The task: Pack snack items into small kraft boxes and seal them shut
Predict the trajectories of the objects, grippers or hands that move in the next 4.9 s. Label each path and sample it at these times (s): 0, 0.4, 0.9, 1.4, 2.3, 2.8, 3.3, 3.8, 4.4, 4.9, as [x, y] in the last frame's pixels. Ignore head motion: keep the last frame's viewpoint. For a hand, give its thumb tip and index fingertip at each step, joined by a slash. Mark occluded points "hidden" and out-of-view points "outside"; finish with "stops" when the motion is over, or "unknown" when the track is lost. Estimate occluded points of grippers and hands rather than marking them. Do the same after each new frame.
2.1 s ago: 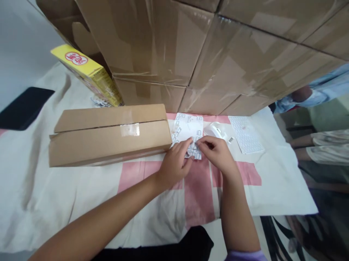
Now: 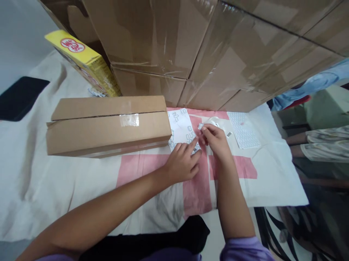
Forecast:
taped kraft box: [109, 126] [109, 126] [130, 124] [119, 159] [119, 155] [120, 159] [124, 158] [122, 164] [123, 166] [120, 165]
left hand: [196, 163]/[199, 152] [198, 177]/[202, 178] [141, 106]/[136, 92] [139, 124]/[144, 121] [139, 123]/[141, 119] [139, 123]/[142, 119] [144, 129]/[147, 120] [140, 129]/[145, 121] [141, 127]/[144, 120] [137, 128]/[142, 121]
right hand: [201, 128]/[200, 131] [197, 129]/[196, 129] [188, 138]/[179, 135] [177, 145]/[177, 153] [167, 165]/[174, 169] [165, 164]/[167, 167] [165, 163]/[166, 166] [166, 162]/[168, 168] [164, 162]/[166, 172] [160, 168]/[163, 169]

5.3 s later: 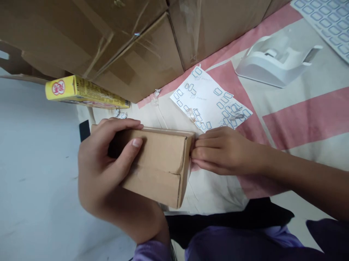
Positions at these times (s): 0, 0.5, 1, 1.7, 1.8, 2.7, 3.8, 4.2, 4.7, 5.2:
taped kraft box: [157, 165] [152, 159] [153, 157] [155, 147] [156, 146] [273, 126] outside outside stops
small kraft box with notched flaps: [19, 67] [19, 67] [19, 67] [19, 67] [19, 67] [19, 67] [19, 67] [19, 67] [29, 72] hidden
yellow snack box: [86, 92] [86, 92] [86, 92] [86, 92] [86, 92] [86, 92] [86, 92] [72, 95] [27, 121] outside
left hand: [138, 137]/[141, 127] [141, 132]/[142, 122] [138, 134]/[140, 125] [141, 133]/[141, 123] [142, 132]/[142, 122] [149, 177]/[153, 169] [152, 165]/[153, 163] [99, 114]/[60, 116] unknown

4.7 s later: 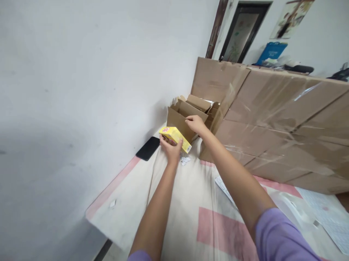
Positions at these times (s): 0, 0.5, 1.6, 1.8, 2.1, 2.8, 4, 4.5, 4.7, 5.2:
small kraft box with notched flaps: [184, 121] [187, 102] outside outside outside outside outside outside outside outside
yellow snack box: [176, 136] [157, 133] outside outside outside outside [251, 258] stops
right hand: [186, 122]/[183, 122] [187, 140]/[176, 138] outside outside outside outside outside outside outside outside

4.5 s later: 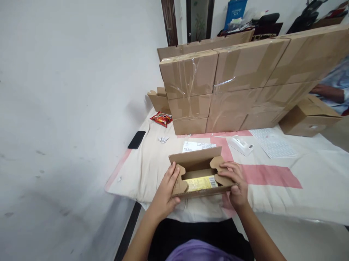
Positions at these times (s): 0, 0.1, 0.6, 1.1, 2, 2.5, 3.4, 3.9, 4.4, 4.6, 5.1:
small kraft box with notched flaps: [200, 175] [199, 174] [200, 174] [202, 176] [198, 171] [198, 170] [196, 165] [192, 169] stops
left hand: [181, 199]/[179, 168] [173, 183]/[173, 164] [178, 177]/[167, 157] [177, 180]/[185, 173] [197, 185]/[195, 169] [196, 181]/[195, 166] [194, 181]/[202, 161] [291, 198]/[305, 201] [249, 151]/[244, 139] [251, 149]/[240, 137] [253, 150]/[242, 137]
right hand: [231, 185]/[220, 174] [226, 173]/[225, 159] [226, 175]/[226, 157] [228, 176]/[221, 166] [226, 178]/[218, 168] unknown

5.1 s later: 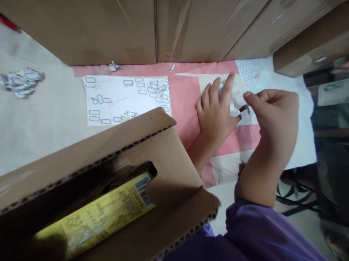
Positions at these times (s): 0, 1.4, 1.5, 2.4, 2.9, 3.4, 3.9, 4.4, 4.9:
small kraft box with notched flaps: [109, 194] [109, 194] [109, 194] [109, 194] [109, 194] [109, 194] [109, 194] [109, 194] [87, 199]
piece of clear tape: hidden hidden hidden hidden [258, 114] [257, 108] [246, 104] [178, 180] outside
left hand: [240, 105]/[233, 78] [244, 104]/[233, 77] [243, 103]/[232, 77] [240, 107]/[233, 80] [251, 108]/[245, 91] [260, 104]/[251, 111] [245, 101]/[243, 113] outside/[284, 239] outside/[99, 259]

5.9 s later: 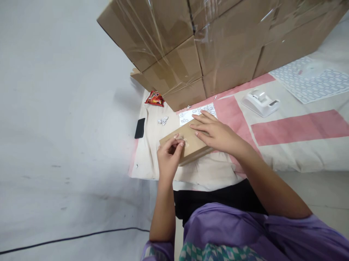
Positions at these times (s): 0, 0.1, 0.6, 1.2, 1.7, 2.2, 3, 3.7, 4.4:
small kraft box with notched flaps: [188, 141] [188, 141] [188, 141] [189, 141] [190, 141] [190, 141] [187, 153] [176, 161] [179, 158]
piece of clear tape: [181, 140] [181, 139] [182, 139] [183, 138] [182, 139] [183, 138] [175, 157] stops
left hand: [182, 142]/[180, 135] [182, 142]/[179, 135] [184, 143]/[182, 135] [185, 143]/[184, 133] [184, 142]/[184, 133] [184, 140]/[168, 121] [182, 143]/[176, 131] [175, 157]/[172, 148] [178, 155]/[173, 142]
right hand: [196, 132]/[189, 127] [196, 131]/[189, 127] [195, 133]/[190, 127] [196, 134]/[190, 128] [197, 132]/[190, 127] [196, 132]/[190, 128] [196, 138]/[189, 134] [192, 144]/[185, 132] [205, 125]/[204, 120]

